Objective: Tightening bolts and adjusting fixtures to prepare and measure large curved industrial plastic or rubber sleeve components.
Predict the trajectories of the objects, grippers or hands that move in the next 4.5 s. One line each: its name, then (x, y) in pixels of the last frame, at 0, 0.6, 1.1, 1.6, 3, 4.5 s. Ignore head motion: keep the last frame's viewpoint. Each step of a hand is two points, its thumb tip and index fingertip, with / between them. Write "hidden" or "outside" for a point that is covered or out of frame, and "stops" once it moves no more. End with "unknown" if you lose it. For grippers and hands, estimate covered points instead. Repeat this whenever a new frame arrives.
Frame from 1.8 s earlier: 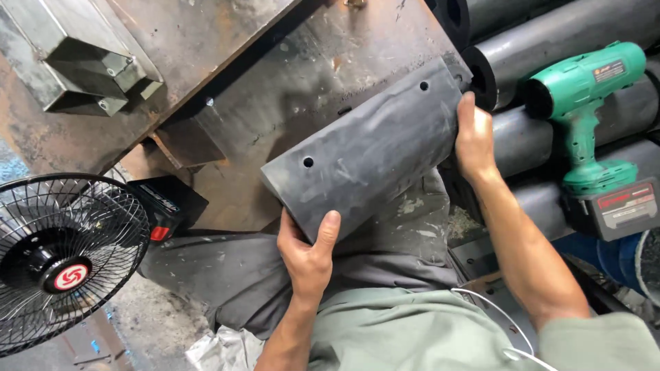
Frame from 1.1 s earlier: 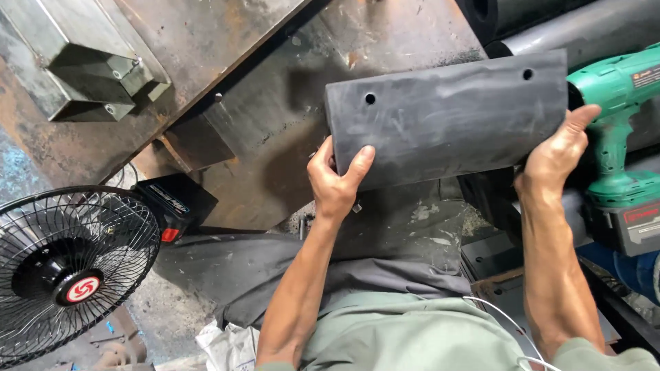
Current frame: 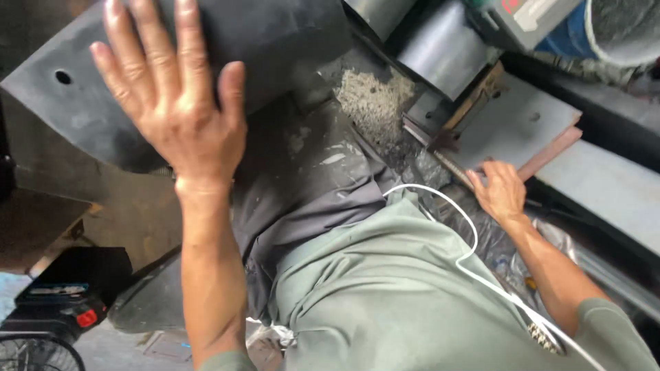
black D-shaped rubber sleeve: (196, 67) (210, 48) (205, 29) (190, 30) (222, 9) (233, 3)
steel measuring tape strip: (454, 170) (445, 180) (408, 142) (296, 23) outside outside
left hand: (238, 62)/outside (117, 145)/(91, 131) (149, 151)/(132, 133) (46, 140)/(64, 91) (41, 72)/(74, 74) (39, 68)/(79, 75)
right hand: (469, 174)/(475, 173) (479, 224)/(489, 219) unknown

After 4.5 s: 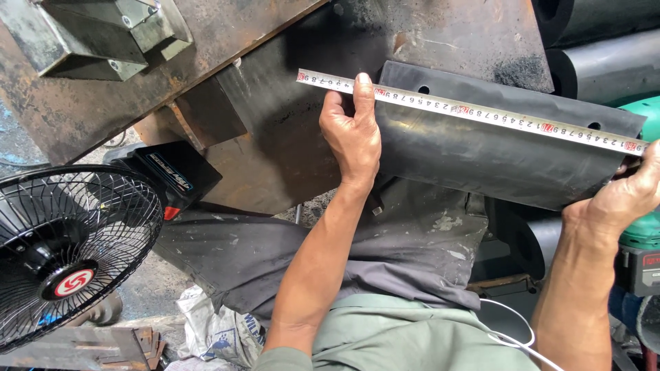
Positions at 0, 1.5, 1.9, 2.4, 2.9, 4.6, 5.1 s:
black D-shaped rubber sleeve: (505, 138) (539, 157) (568, 170) (509, 134) (463, 106) (514, 174) (610, 100)
steel measuring tape strip: (495, 116) (517, 132) (536, 136) (570, 251) (466, 314) hidden hidden
left hand: (363, 77)/(370, 95) (369, 88)/(371, 105) (370, 93)/(375, 106) (393, 118)/(376, 112) (375, 104)/(358, 105) (410, 159)/(380, 131) (523, 146)/(506, 126)
right hand: (651, 158)/(619, 164) outside/(644, 163) outside/(654, 175) outside/(654, 327) (488, 363)/(480, 359) (587, 169)/(583, 153) unknown

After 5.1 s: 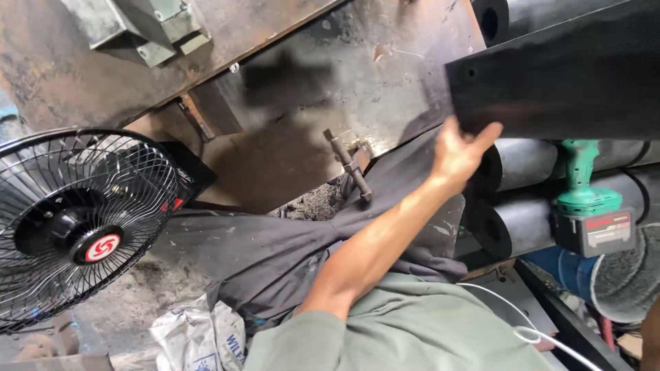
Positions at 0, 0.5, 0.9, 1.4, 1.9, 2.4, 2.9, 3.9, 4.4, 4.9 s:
black D-shaped rubber sleeve: (562, 82) (497, 81) (410, 139) (399, 150) (428, 140) (418, 146) (403, 140) (430, 141) (377, 162) (442, 144)
left hand: (496, 129)/(478, 117) (449, 215)/(449, 180) (381, 248)/(384, 230) (353, 242)/(330, 212) (421, 215)/(375, 176) (440, 223)/(396, 190) (441, 211)/(393, 191) (505, 219)/(456, 181) (420, 206)/(385, 194) (393, 224)/(370, 195)

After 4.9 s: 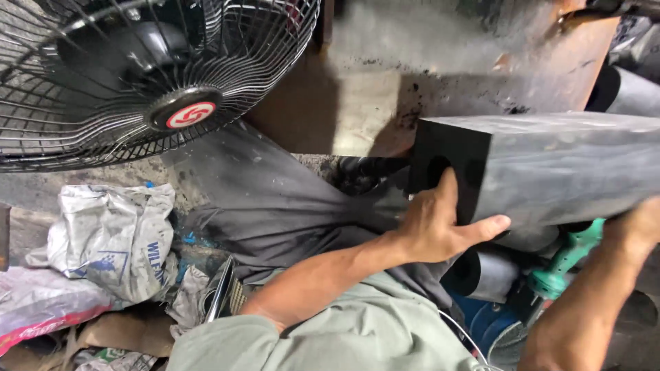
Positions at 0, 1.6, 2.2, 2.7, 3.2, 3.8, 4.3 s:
black D-shaped rubber sleeve: (536, 170) (477, 232) (468, 250) (465, 266) (457, 263) stops
green cordless blower: (562, 263) (562, 263) (510, 231) (395, 159) (460, 89) (461, 121) (496, 97)
left hand: (514, 222)/(468, 179) (379, 263)/(368, 221) (372, 265)/(365, 222) (368, 266)/(365, 225) (364, 266)/(363, 226) (362, 265)/(361, 223) (362, 263)/(359, 221)
right hand: outside (584, 255)/(564, 250) unknown

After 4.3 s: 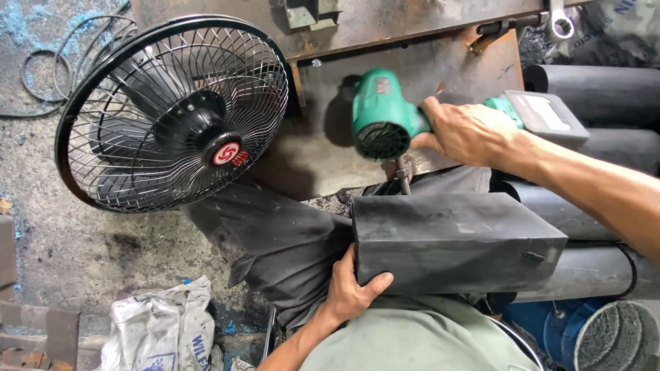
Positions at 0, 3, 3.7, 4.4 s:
black D-shaped rubber sleeve: (457, 242) (521, 234) stops
green cordless blower: (433, 118) (642, 271) (650, 314) (598, 248)
left hand: (392, 276)/(378, 245) (495, 261)/(515, 232) (625, 239)/(639, 213) (397, 243)/(368, 203)
right hand: (412, 143)/(438, 118) outside/(624, 286) outside/(621, 313) (575, 247)/(608, 246)

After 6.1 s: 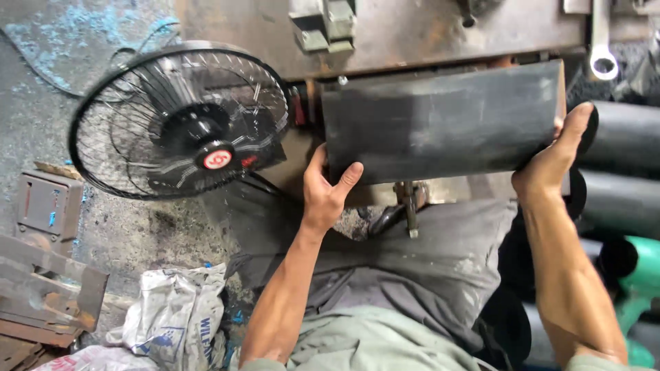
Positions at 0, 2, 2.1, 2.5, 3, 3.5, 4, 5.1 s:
black D-shaped rubber sleeve: (443, 122) (385, 87) stops
welded grey metal fixture: (322, 23) (322, 23) (322, 23) (336, 3) (433, 103) (414, 118) (404, 126) (408, 126)
steel clamping bolt: (410, 209) (410, 209) (410, 209) (410, 209) (416, 194) (413, 202) (413, 196) (413, 192)
right hand: (593, 115)/(529, 107) (456, 129)/(484, 103) (451, 149)/(465, 130) (427, 215)/(429, 201) (431, 216)/(431, 202) (408, 220)/(412, 210) (409, 221)/(414, 219) (432, 212)/(407, 218)

